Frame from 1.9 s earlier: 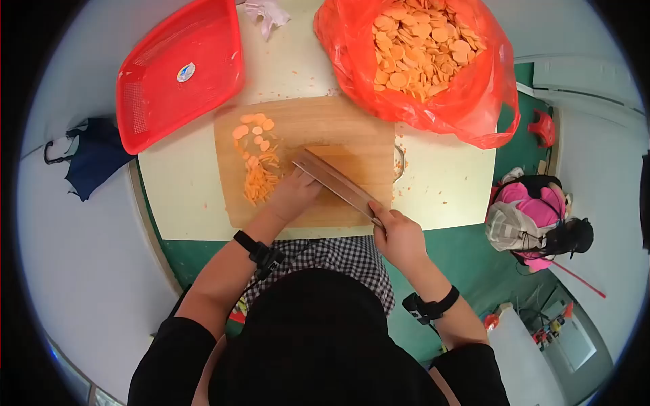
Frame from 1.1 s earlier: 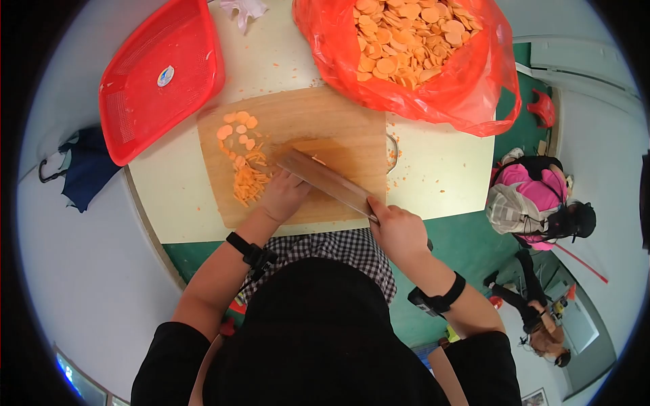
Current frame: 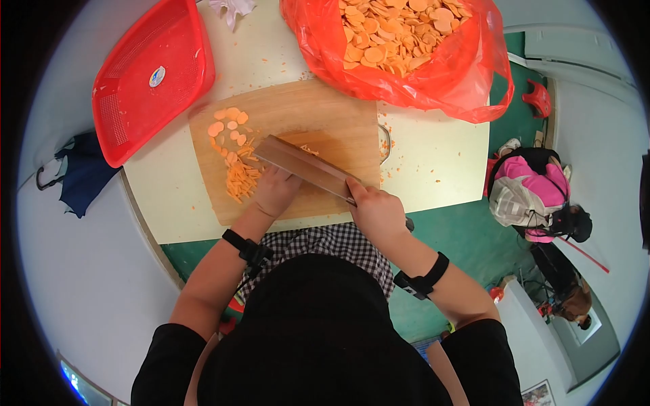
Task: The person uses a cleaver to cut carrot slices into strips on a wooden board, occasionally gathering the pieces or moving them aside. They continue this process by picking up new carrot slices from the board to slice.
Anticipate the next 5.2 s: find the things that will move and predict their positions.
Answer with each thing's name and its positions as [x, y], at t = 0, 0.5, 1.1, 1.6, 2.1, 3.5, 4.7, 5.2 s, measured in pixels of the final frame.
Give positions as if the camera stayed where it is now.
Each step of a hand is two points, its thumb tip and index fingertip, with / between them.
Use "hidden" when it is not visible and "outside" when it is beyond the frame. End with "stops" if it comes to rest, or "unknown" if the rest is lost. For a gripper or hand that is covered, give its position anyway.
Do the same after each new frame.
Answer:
right hand: [354, 200]/[354, 182] [355, 200]/[354, 180] [355, 204]/[354, 185] [360, 211]/[358, 191] [350, 202]/[350, 183] [357, 210]/[356, 191] [357, 212]/[359, 195] [352, 202]/[353, 183]

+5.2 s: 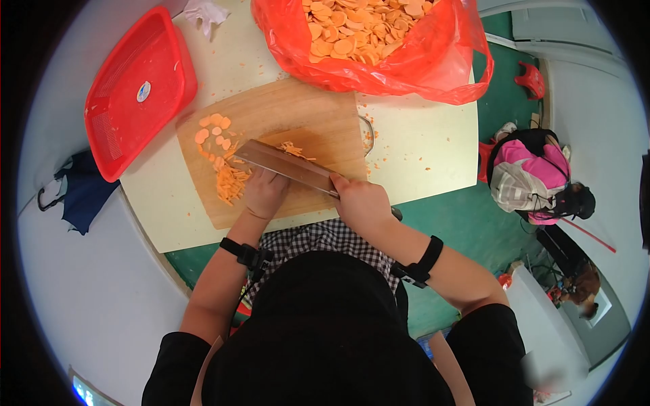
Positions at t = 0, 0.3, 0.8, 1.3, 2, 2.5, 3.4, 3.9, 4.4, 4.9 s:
steel cleaver: [291, 167] [302, 176] [293, 168] [304, 177] [313, 172] [318, 177] [330, 179] [321, 179] [319, 181] [324, 173]
right hand: [339, 196]/[339, 177] [349, 205]/[349, 191] [343, 197]/[339, 180] [351, 208]/[351, 196] [351, 199]/[347, 187] [361, 205]/[363, 198] [370, 210]/[370, 198] [369, 207]/[370, 195] [363, 212]/[364, 197] [368, 204]/[366, 193]

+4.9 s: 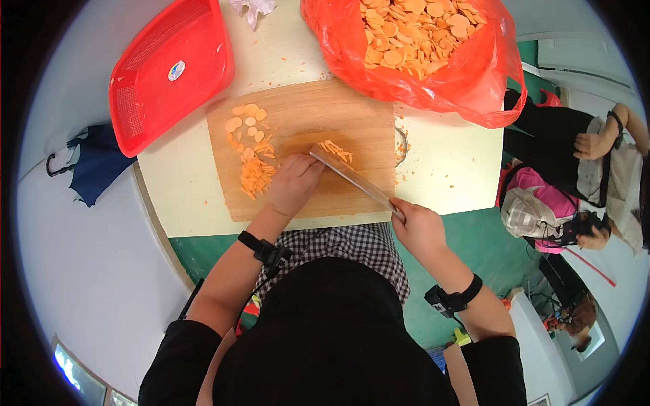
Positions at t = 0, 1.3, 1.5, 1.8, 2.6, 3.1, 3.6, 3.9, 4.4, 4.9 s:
steel cleaver: [355, 179] [331, 173] [338, 181] [347, 186] [336, 175] [353, 178] [351, 189] [349, 191] [355, 188] [363, 190]
right hand: [396, 214]/[394, 203] [376, 207]/[377, 195] [382, 215]/[384, 201] [389, 220]/[392, 209] [378, 206]/[377, 195] [393, 212]/[391, 201] [391, 224]/[394, 211] [390, 225]/[394, 208] [395, 229]/[395, 215] [398, 229]/[396, 221]

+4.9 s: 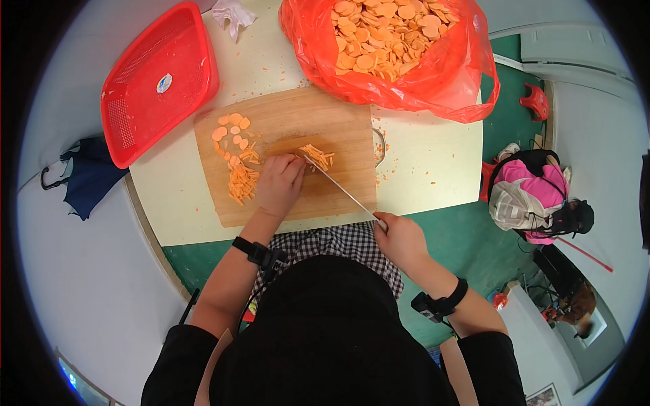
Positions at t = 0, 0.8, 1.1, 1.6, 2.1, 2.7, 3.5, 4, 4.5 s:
steel cleaver: [343, 190] [339, 192] [335, 190] [362, 177] [386, 168] [391, 179] [351, 167] [328, 173] [358, 170]
bunch of cut carrot pieces: [317, 157] [316, 157] [318, 157] [316, 162] hidden hidden hidden [231, 196] hidden
left hand: [302, 166]/[301, 161] [300, 180]/[301, 170] [303, 181]/[303, 177] [295, 168]/[293, 156] [332, 156]/[338, 136] [333, 158]/[340, 143] [259, 187]/[259, 177] [297, 167]/[305, 163] [256, 180]/[264, 173]
right hand: [378, 226]/[376, 218] [380, 226]/[383, 214] [375, 221]/[377, 205] [400, 220]/[396, 216] [399, 206]/[397, 200] [401, 219]/[400, 209] [372, 208]/[376, 214] [351, 220]/[359, 224] [380, 208]/[383, 202]

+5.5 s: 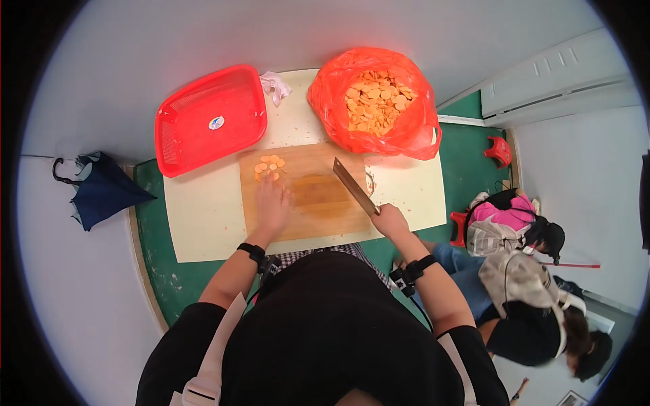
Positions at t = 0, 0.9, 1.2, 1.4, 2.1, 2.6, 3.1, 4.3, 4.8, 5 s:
steel cleaver: [356, 190] [357, 195] [359, 191] [359, 191] [358, 189] [365, 189] [348, 201] [343, 214] stops
small stack of carrot slices: [269, 164] [269, 162] [271, 163] [271, 161] [264, 156] [327, 199] [333, 200] [328, 199] stops
left hand: [287, 193]/[278, 178] [266, 159]/[267, 156] [268, 167]/[269, 162] [265, 164]/[266, 160] [267, 160]/[266, 156] [326, 198]/[327, 194] [331, 200]/[330, 197] [327, 210]/[324, 200] stops
right hand: [374, 216]/[378, 216] [372, 218]/[373, 220] [374, 217]/[374, 216] [376, 221]/[374, 218] [376, 219]/[375, 216] [384, 212]/[384, 214] [372, 221]/[373, 221] [369, 234]/[371, 225] [368, 226]/[366, 217] [370, 228]/[369, 220]

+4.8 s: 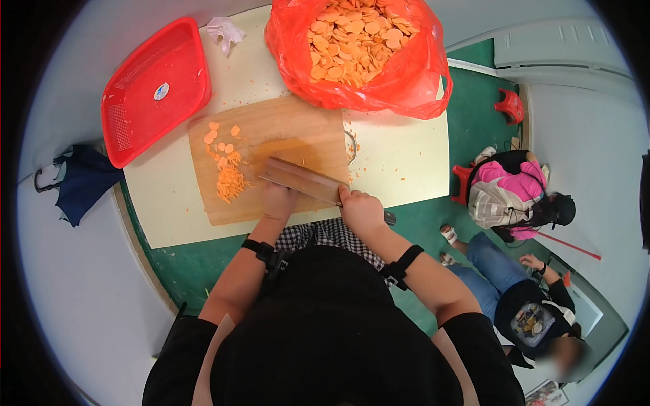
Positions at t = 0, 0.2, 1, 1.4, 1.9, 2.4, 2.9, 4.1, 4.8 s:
right hand: [347, 201]/[345, 190] [350, 206]/[349, 195] [349, 208]/[349, 200] [353, 207]/[354, 203] [352, 208]/[354, 203] [340, 196]/[342, 193] [354, 202]/[356, 197] [344, 199]/[344, 193] [341, 200]/[342, 193]

